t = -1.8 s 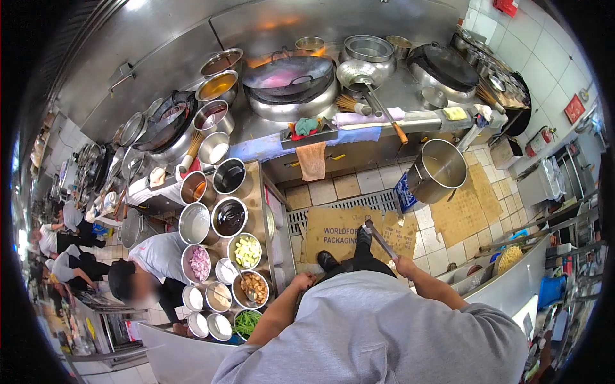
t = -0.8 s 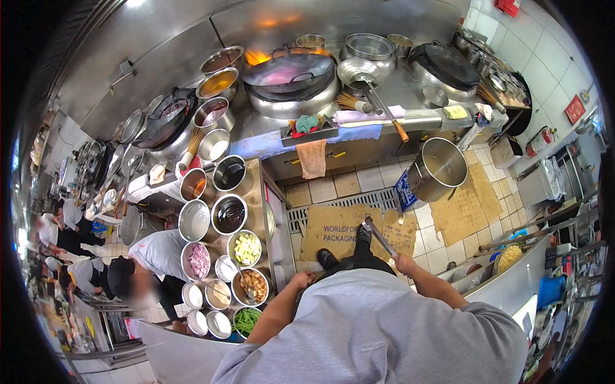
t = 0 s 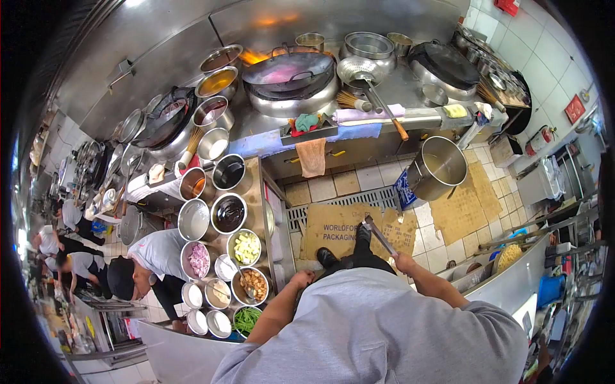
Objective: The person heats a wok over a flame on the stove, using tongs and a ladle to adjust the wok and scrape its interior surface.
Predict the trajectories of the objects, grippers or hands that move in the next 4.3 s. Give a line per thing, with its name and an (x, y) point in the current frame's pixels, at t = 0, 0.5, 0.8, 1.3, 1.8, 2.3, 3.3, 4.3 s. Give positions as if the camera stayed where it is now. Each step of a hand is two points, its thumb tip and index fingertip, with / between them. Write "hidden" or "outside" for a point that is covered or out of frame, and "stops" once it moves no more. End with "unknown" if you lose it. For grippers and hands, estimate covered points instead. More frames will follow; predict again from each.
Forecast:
metal tongs: (382, 240) (382, 240) (382, 240) (383, 241) (382, 240) (381, 238) (395, 229) (403, 239)
left hand: (313, 273)/(312, 274) (314, 273)/(313, 273) (314, 273)/(313, 273) (314, 273)/(313, 274) (315, 273)/(314, 274) (316, 274)/(315, 274) (306, 264)/(304, 264) (313, 257)/(311, 256)

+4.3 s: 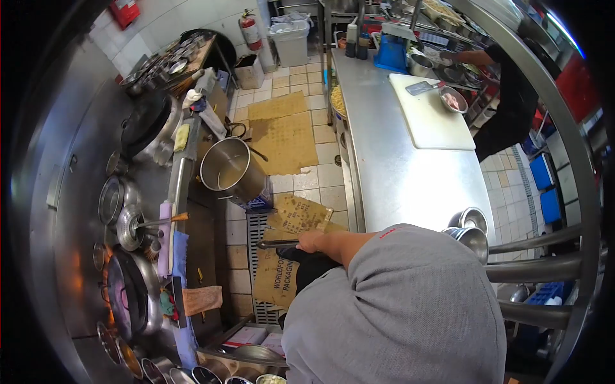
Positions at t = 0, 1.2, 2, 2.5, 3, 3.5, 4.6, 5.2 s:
metal tongs: (283, 244) (282, 266) (278, 263) (282, 266) (282, 264) (174, 328) (119, 317) (108, 285)
left hand: (292, 322)/(293, 322) (302, 327)/(304, 326) (308, 327)/(309, 326) (310, 329)/(310, 328) (308, 329)/(309, 328) (312, 328)/(313, 327) (306, 322)/(306, 321) (290, 331)/(291, 330)
right hand: (300, 245)/(305, 239) (293, 260)/(296, 250) (291, 258)/(296, 247) (294, 261)/(296, 248) (293, 258)/(297, 249) (190, 315)/(182, 303) (129, 323)/(130, 320) (108, 277)/(105, 273)

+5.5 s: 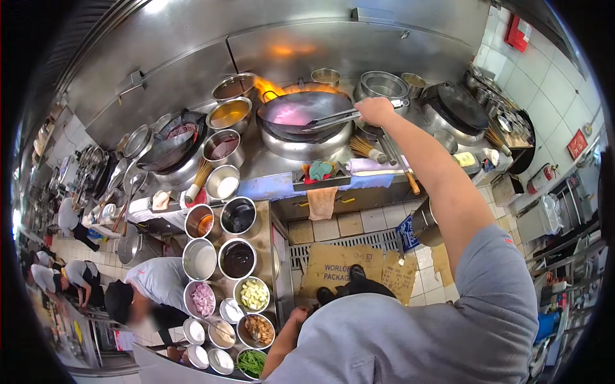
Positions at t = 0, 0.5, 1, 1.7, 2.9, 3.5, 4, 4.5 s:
metal tongs: (349, 115) (357, 125) (386, 269) (401, 281) (392, 301) stops
left hand: (309, 308)/(308, 307) (308, 305)/(307, 305) (313, 294)/(309, 296) (334, 299)/(332, 300) (317, 319)/(317, 317) stops
right hand: (363, 117)/(364, 108) (383, 144)/(386, 131) (393, 270)/(396, 280) (403, 286)/(402, 295) (399, 304)/(403, 313) stops

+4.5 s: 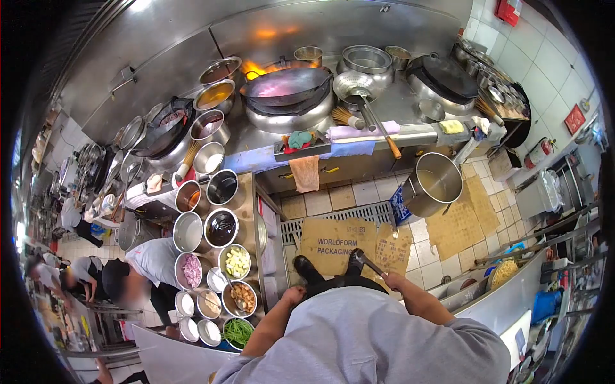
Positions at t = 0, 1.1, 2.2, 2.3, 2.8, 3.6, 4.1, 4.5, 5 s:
left hand: (305, 288)/(304, 289) (306, 286)/(305, 288) outside outside outside outside (343, 261)/(346, 254) (306, 285)/(307, 283) (304, 286)/(305, 284)

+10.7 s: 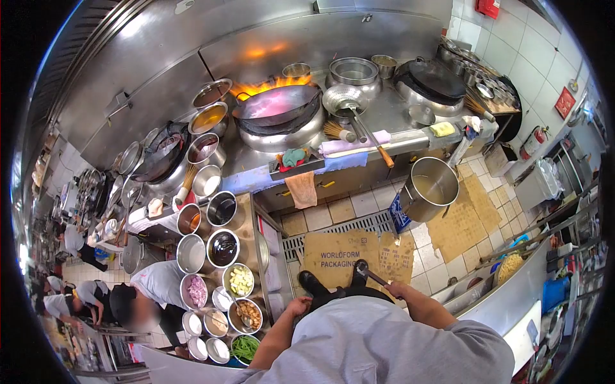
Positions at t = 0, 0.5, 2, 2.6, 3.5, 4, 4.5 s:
metal tongs: (380, 279) (380, 279) (317, 137) (323, 135) (322, 94) (294, 100) (288, 97)
black two-handled wok: (277, 104) (277, 104) (271, 106) (274, 104) (270, 107) (268, 106) (263, 106)
right hand: (385, 283)/(394, 293) (384, 283)/(393, 292) (321, 142)/(322, 151) (333, 160)/(343, 157) (328, 85)/(330, 84) (306, 91)/(308, 89) (293, 91)/(295, 91)

